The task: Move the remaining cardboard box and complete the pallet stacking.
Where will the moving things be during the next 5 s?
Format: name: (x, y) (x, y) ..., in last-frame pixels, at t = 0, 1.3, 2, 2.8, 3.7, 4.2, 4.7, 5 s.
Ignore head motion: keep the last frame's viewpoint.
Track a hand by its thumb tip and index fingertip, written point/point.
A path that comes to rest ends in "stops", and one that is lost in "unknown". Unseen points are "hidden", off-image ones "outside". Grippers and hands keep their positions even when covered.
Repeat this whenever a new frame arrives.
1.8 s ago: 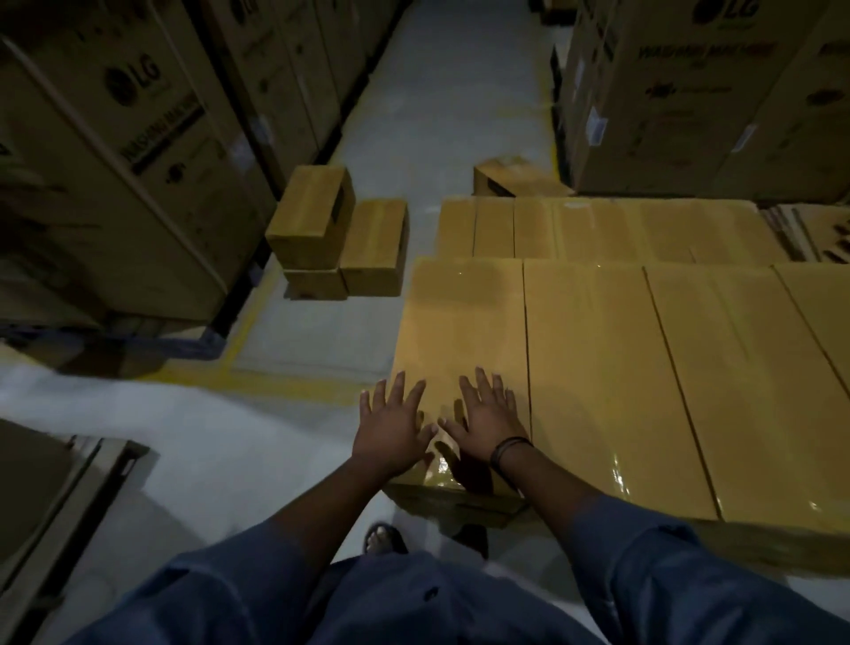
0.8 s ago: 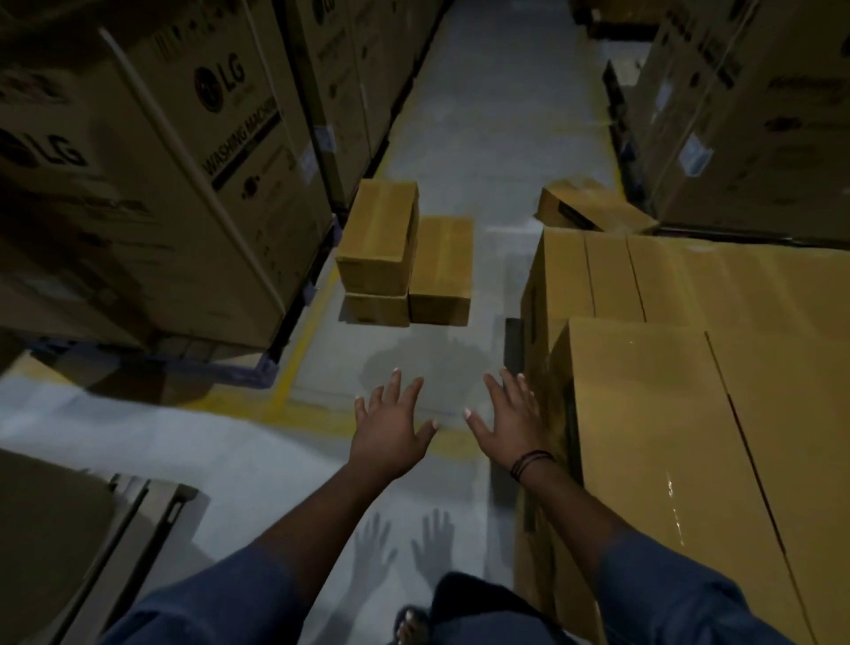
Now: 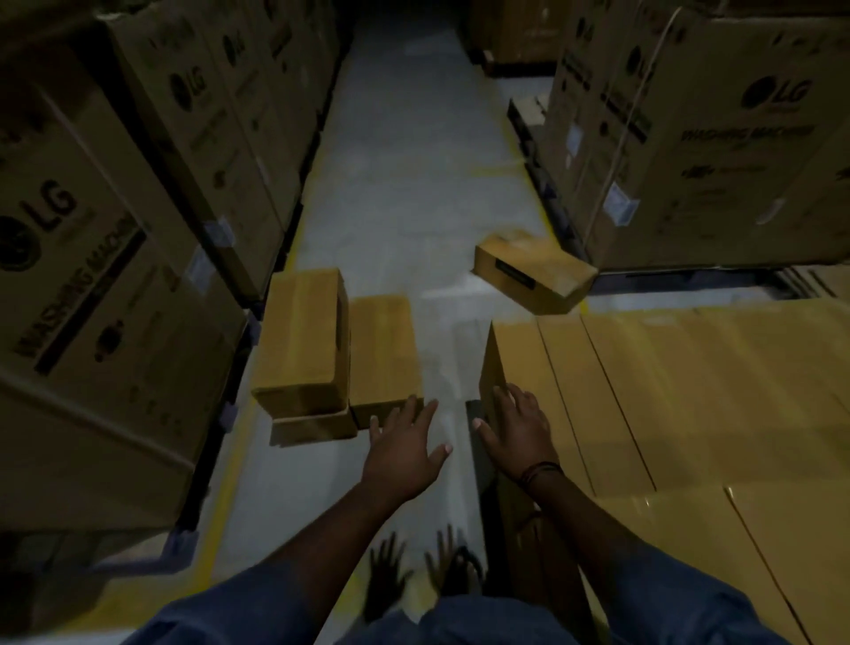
cardboard box with pale tape patches: (534, 270) (534, 270) (534, 270) (534, 270) (554, 245) (630, 202) (732, 210) (793, 231)
left hand: (451, 439)/(432, 397) (524, 227)/(534, 212) (569, 181)/(581, 178) (540, 231)/(549, 234) (561, 226)/(579, 229) (639, 174)/(670, 173) (753, 169)/(800, 166) (821, 191)/outside
right hand: (476, 418)/(496, 391) (547, 249)/(568, 253) (582, 206)/(597, 220) (533, 235)/(540, 252) (557, 239)/(566, 251) (653, 185)/(671, 198) (766, 187)/(789, 209) (832, 202)/outside

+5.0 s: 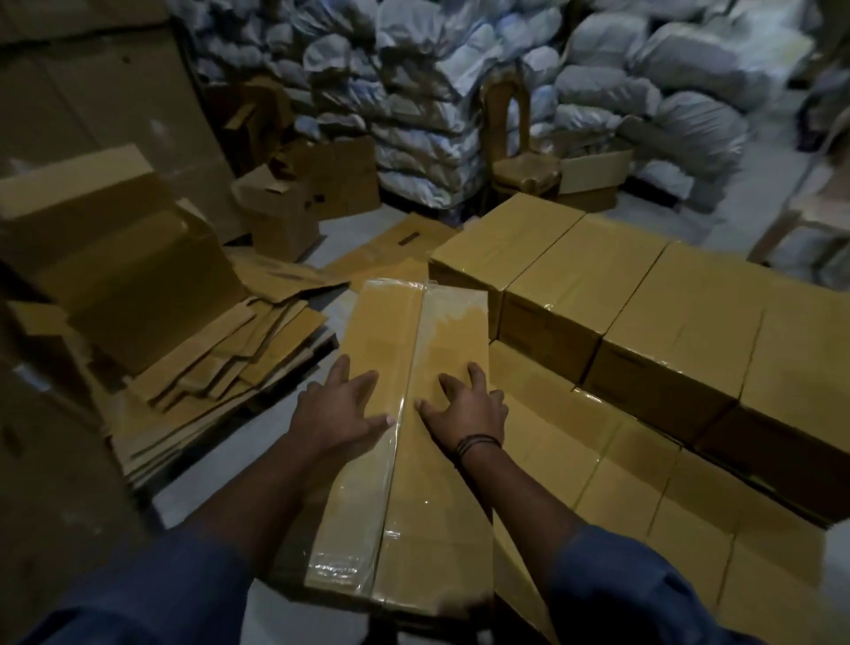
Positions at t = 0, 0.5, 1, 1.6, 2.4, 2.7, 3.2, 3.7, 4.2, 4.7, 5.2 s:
cardboard box with pale tape patches: (406, 439) (376, 376) (378, 366) (377, 370) (382, 359) (391, 352) (398, 351) (405, 352) (411, 341) stops
left hand: (398, 417)/(371, 371) (365, 341)/(358, 308) (364, 337)/(372, 306) (313, 369)/(347, 342) (273, 395)/(318, 363) (283, 386)/(322, 357) (290, 384)/(328, 356) (294, 383)/(331, 356) (299, 383)/(335, 355) (367, 404)/(394, 388) (477, 578)/(510, 563)
right hand: (420, 401)/(443, 380) (383, 335)/(411, 326) (382, 333)/(410, 326) (337, 371)/(368, 359) (290, 420)/(336, 384) (303, 408)/(342, 378) (313, 407)/(349, 376) (317, 406)/(352, 376) (313, 401)/(354, 374) (385, 421)/(417, 425) outside

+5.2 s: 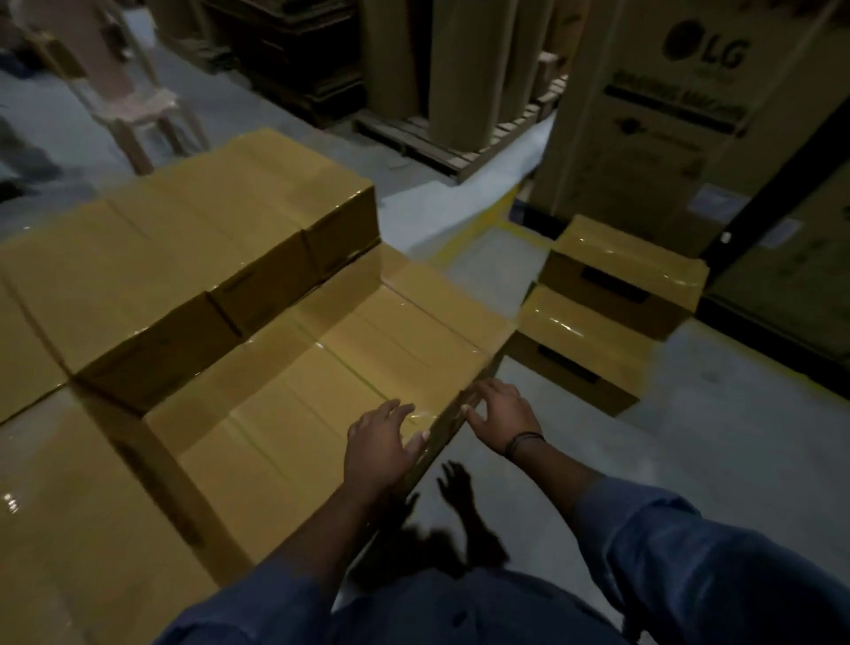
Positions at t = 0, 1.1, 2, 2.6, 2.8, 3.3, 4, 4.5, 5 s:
taped brown cardboard box: (624, 275) (624, 275) (624, 275) (634, 264) (635, 250) (547, 233) (432, 332) (320, 427) (260, 448)
left hand: (425, 433)/(412, 408) (586, 277)/(575, 268) (652, 260)/(627, 256) (642, 261)/(613, 264) (645, 247)/(607, 243) (556, 231)/(512, 217) (443, 335)/(376, 315) (322, 444)/(252, 423) (254, 476)/(198, 454)
right hand: (465, 404)/(473, 388) (613, 271)/(621, 266) (644, 244)/(632, 232) (646, 257)/(632, 238) (644, 244)/(631, 228) (557, 221)/(548, 204) (444, 312)/(424, 282) (324, 414)/(313, 371) (272, 444)/(259, 401)

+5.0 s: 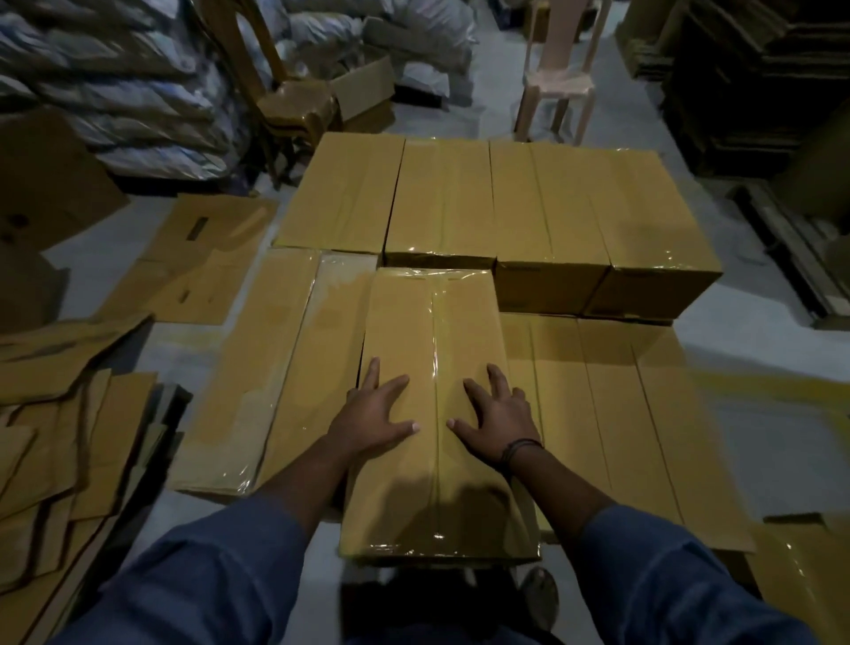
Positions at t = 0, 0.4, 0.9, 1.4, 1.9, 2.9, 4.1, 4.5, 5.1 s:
taped brown cardboard box: (437, 410) (429, 407) (428, 405) (426, 402) (429, 382) (430, 375) (430, 373) (432, 372) (417, 373)
left hand: (420, 429)/(403, 375) (398, 446)/(400, 400) (372, 541)/(382, 453) (347, 556)/(376, 465) (349, 522)/(366, 450) (349, 509)/(363, 447) (391, 498)/(372, 432) (388, 508)/(371, 437) (520, 539)/(506, 483)
right hand: (450, 421)/(467, 380) (452, 438)/(455, 400) (430, 531)/(445, 461) (456, 559)/(446, 490) (466, 528)/(448, 474) (466, 515)/(449, 464) (481, 478)/(497, 454) (481, 490)/(499, 462) (568, 524)/(581, 483)

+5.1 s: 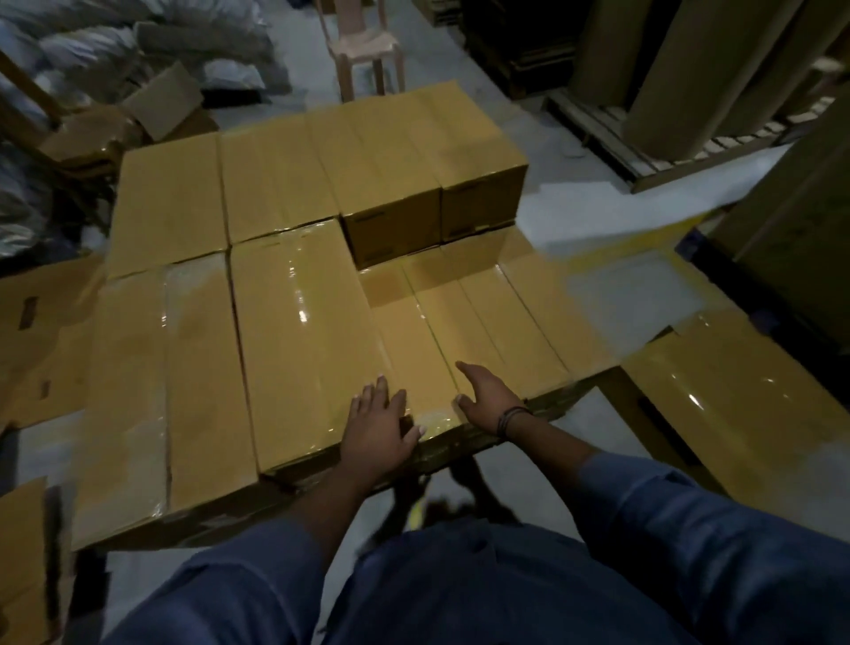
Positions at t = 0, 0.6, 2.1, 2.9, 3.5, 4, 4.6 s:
taped brown cardboard box: (697, 410) (697, 410) (697, 410) (695, 409) (724, 357) (724, 268) (615, 320)
left hand: (423, 423)/(402, 388) (667, 416)/(638, 378) (729, 413)/(694, 402) (714, 436)/(683, 407) (738, 365)/(695, 337) (745, 251)/(685, 229) (640, 307)/(576, 271)
right hand: (458, 395)/(461, 362) (690, 401)/(690, 374) (733, 402)/(727, 376) (715, 410)/(705, 382) (731, 343)/(726, 325) (736, 240)/(735, 216) (633, 290)/(627, 257)

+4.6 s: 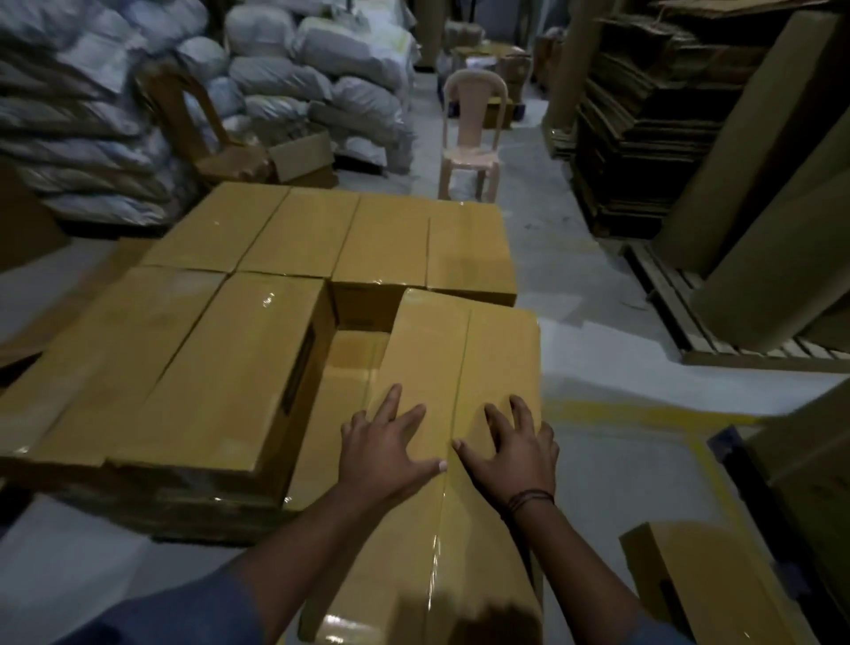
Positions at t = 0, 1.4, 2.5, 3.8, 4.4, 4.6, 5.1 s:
taped brown cardboard box: (449, 465) (341, 402) (336, 389) (329, 374) (328, 374) (329, 375) (339, 381)
left hand: (450, 460)/(422, 400) (309, 429)/(310, 394) (253, 502)/(273, 443) (292, 462)/(273, 433) (285, 471)/(274, 430) (287, 471)/(276, 429) (394, 484)/(385, 432)
right hand: (458, 441)/(488, 408) (351, 415)/(371, 382) (367, 505)/(356, 470) (358, 468)/(376, 430) (382, 461)/(395, 446) (373, 460)/(400, 443) (447, 524)/(473, 510)

